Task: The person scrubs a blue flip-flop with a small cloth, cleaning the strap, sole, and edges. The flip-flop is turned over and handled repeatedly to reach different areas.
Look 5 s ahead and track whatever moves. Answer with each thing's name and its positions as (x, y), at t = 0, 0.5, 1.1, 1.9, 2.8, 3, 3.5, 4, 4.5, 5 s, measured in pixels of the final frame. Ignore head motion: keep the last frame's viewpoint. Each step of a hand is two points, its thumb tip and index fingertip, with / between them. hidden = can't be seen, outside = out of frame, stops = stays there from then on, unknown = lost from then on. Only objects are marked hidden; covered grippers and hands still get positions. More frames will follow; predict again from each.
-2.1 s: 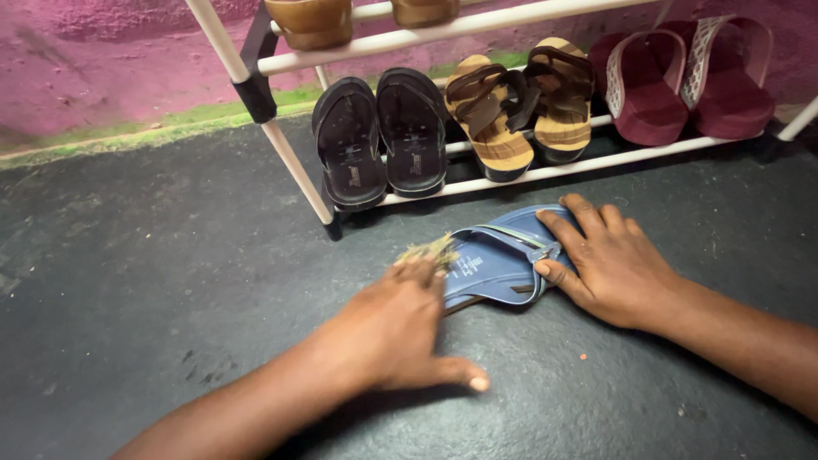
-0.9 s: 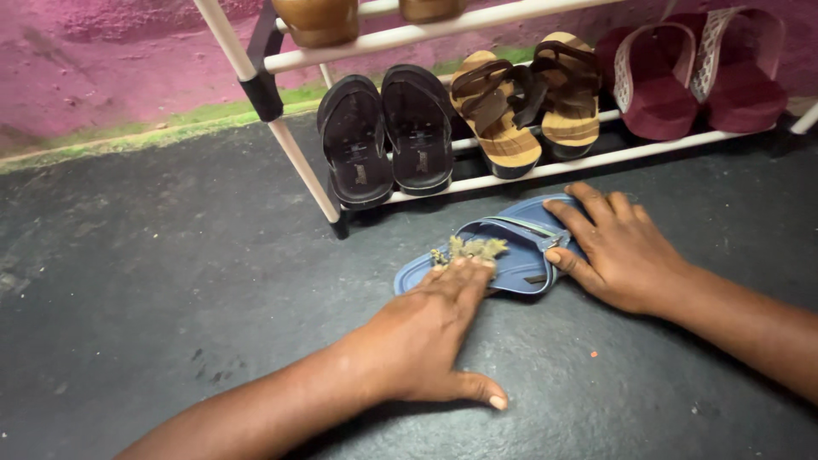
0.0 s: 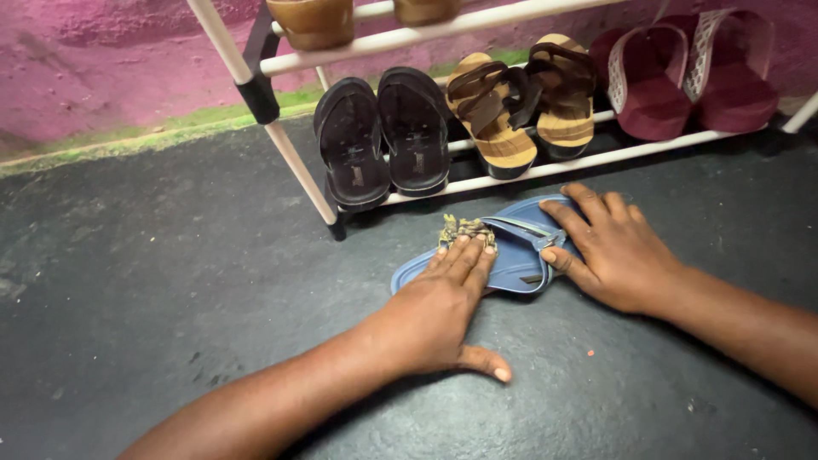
blue flip-flop: (495, 250) (496, 248) (495, 249) (492, 248) (493, 247) (494, 249) (500, 245) (500, 247) (515, 252) (531, 251)
small frayed yellowish cloth: (464, 233) (453, 228) (433, 258) (428, 232) (493, 243) (487, 250) (462, 242) (510, 249) (519, 261) (485, 285)
left hand: (505, 396)/(477, 246) (491, 393)/(466, 242) (466, 421)/(450, 280) (448, 402)/(450, 240) (479, 399)/(502, 263) (468, 395)/(485, 277) (459, 383)/(461, 268) (501, 373)/(509, 264) (500, 341)/(452, 239) (498, 345)/(463, 250)
right hand: (544, 254)/(548, 201) (546, 252)/(550, 200) (546, 253)/(549, 200) (546, 251)/(547, 201) (544, 250)/(545, 202) (544, 252)/(544, 203) (549, 248)/(549, 201) (550, 259)/(551, 199) (523, 341)/(521, 263) (520, 374)/(500, 277)

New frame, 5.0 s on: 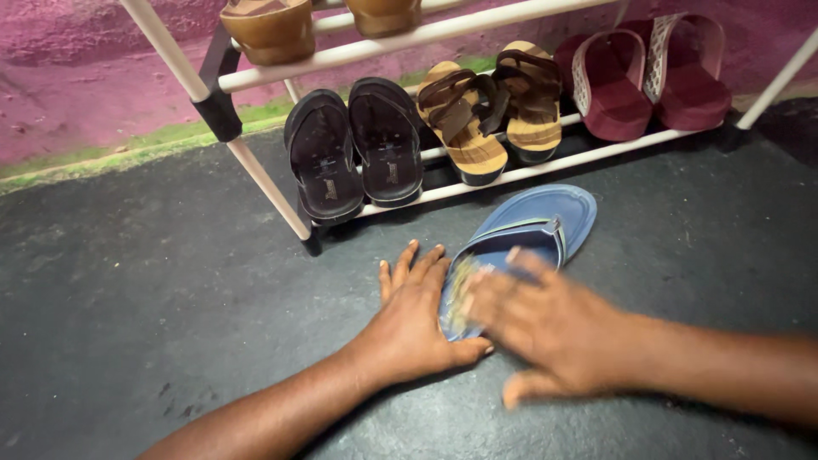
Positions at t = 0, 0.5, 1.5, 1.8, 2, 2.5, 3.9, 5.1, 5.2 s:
blue flip-flop: (509, 258) (508, 262) (520, 268) (523, 265) (504, 268) (504, 268) (514, 270) (490, 257) (490, 255)
small frayed yellowish cloth: (465, 294) (499, 251) (538, 272) (499, 275) (516, 267) (537, 232) (563, 209) (563, 216) (556, 229)
left hand: (480, 353)/(443, 260) (481, 356)/(445, 261) (479, 351)/(453, 257) (472, 350)/(456, 258) (461, 346)/(435, 250) (469, 351)/(444, 256) (472, 348)/(460, 260) (451, 332)/(423, 258) (452, 331)/(424, 257)
right hand: (503, 380)/(480, 285) (497, 359)/(488, 271) (551, 284)/(528, 262) (522, 297)/(504, 261) (523, 287)/(509, 256) (551, 237)/(540, 220) (546, 197)/(554, 191) (572, 221)/(563, 212) (558, 228)/(552, 218)

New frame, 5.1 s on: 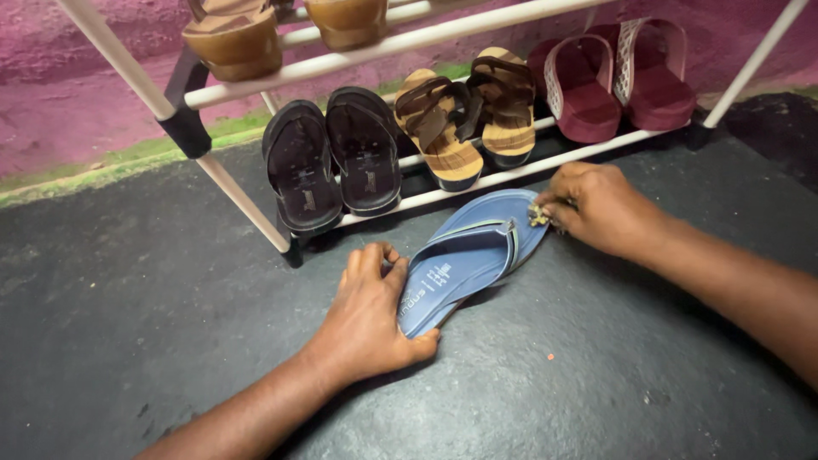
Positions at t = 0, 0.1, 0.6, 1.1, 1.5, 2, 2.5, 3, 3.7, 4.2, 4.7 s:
blue flip-flop: (467, 259) (467, 257) (468, 255) (467, 255) (467, 255) (480, 258) (487, 258) (503, 260) (514, 252) stops
small frayed yellowish cloth: (539, 215) (532, 227) (530, 263) (535, 214) (536, 215) (481, 244) (434, 292) (494, 256) (470, 259) (466, 290) (483, 245)
left hand: (430, 337)/(400, 262) (431, 336)/(401, 261) (432, 333)/(401, 259) (432, 332)/(402, 259) (432, 333)/(401, 257) (446, 337)/(416, 256) (453, 338)/(415, 254) (462, 353)/(419, 234) (461, 346)/(434, 237) (463, 344)/(437, 239) (463, 344)/(440, 243)
right hand: (548, 219)/(539, 210) (534, 227)/(528, 217) (528, 235)/(529, 226) (532, 226)/(535, 219) (534, 227)/(533, 222) (519, 263)/(498, 251) (477, 365)/(453, 291) (485, 345)/(496, 263) (496, 399)/(463, 274) (495, 405)/(474, 278) (494, 387)/(479, 271)

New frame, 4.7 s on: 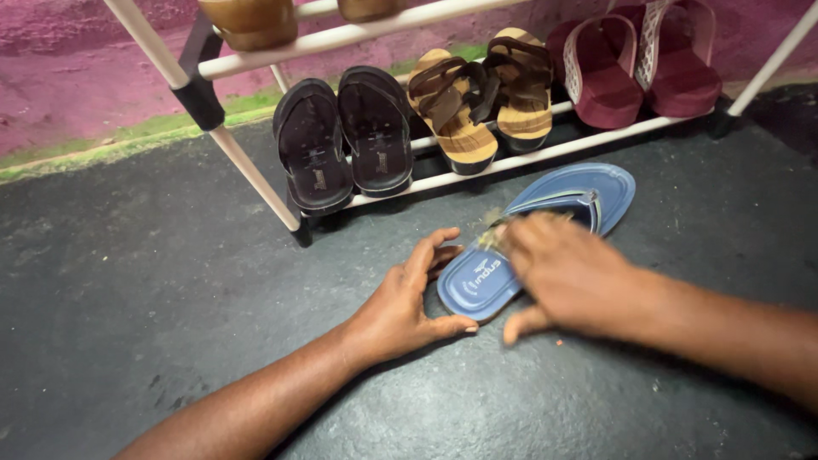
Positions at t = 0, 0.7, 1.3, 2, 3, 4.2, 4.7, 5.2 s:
blue flip-flop: (534, 238) (538, 239) (538, 238) (537, 234) (528, 229) (510, 233) (511, 231) (525, 225)
small frayed yellowish cloth: (498, 233) (507, 250) (470, 260) (535, 255) (510, 252) (570, 147) (570, 142) (580, 143)
left hand: (476, 332)/(455, 230) (474, 333)/(469, 258) (472, 329)/(454, 246) (475, 318)/(448, 252) (461, 316)/(465, 273) (459, 310)/(448, 282) (462, 311)/(451, 278) (465, 312)/(456, 277)
right hand: (507, 375)/(493, 259) (508, 298)/(503, 281) (488, 339)/(483, 258) (542, 272)/(525, 262) (524, 278)/(505, 258) (567, 187)/(560, 168) (575, 184)/(564, 165) (595, 147)/(584, 134)

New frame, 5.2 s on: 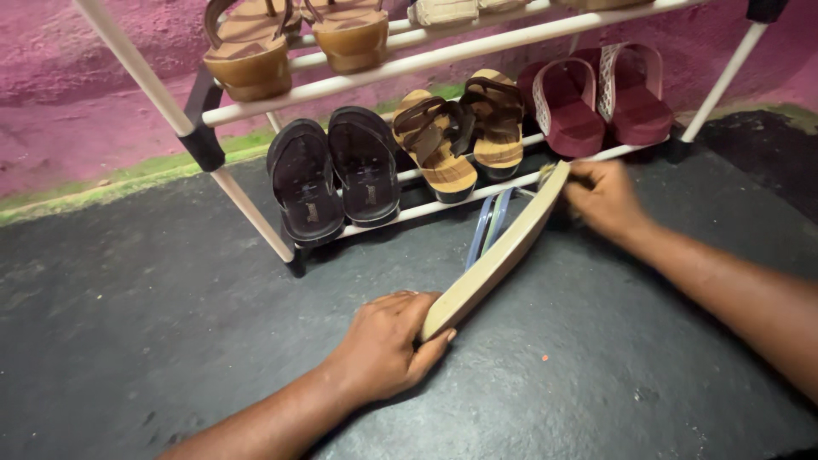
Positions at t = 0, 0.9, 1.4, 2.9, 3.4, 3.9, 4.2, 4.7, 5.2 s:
blue flip-flop: (498, 253) (474, 319) (461, 281) (480, 259) (476, 252) (478, 258) (480, 253) stops
small frayed yellowish cloth: (547, 176) (486, 361) (511, 270) (524, 191) (518, 183) (519, 198) (533, 182) stops
left hand: (448, 336)/(438, 304) (460, 401)/(449, 302) (445, 359)/(437, 319) (441, 333)/(439, 290) (436, 318)/(430, 283) (435, 320)/(430, 285) (433, 314)/(425, 288) (435, 316)/(428, 283) (434, 312)/(427, 280)
right hand: (561, 180)/(550, 169) (517, 394)/(500, 370) (536, 286)/(518, 269) (528, 210)/(517, 198) (542, 205)/(518, 189) (547, 221)/(517, 202) (553, 196)/(524, 180) stops

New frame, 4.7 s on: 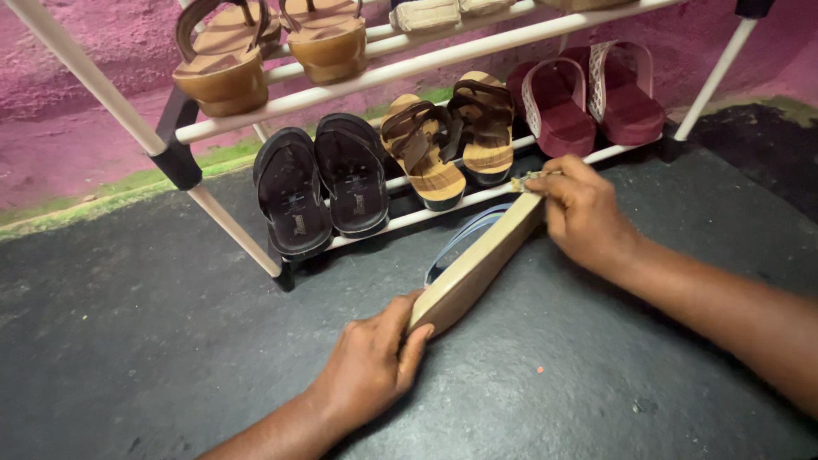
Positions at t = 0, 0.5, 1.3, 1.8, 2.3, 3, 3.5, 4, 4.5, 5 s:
small frayed yellowish cloth: (525, 183) (525, 181) (471, 256) (471, 274) (460, 280) (495, 266) (471, 287) (453, 296) (435, 305) (462, 328)
left hand: (428, 328)/(420, 293) (426, 324)/(419, 290) (416, 327)/(419, 287) (442, 364)/(430, 325) (442, 358)/(428, 324) (439, 355)/(430, 324) (435, 348)/(434, 319) (436, 352)/(436, 330) (437, 348)/(431, 320) (451, 367)/(436, 331)
right hand: (542, 200)/(514, 185) (541, 197)/(516, 181) (508, 277)/(479, 262) (494, 276)/(490, 264) (474, 281)/(464, 260) (489, 282)/(481, 265) (483, 297)/(480, 282) (476, 371)/(454, 290) (481, 409)/(442, 327) (490, 257)/(495, 218)

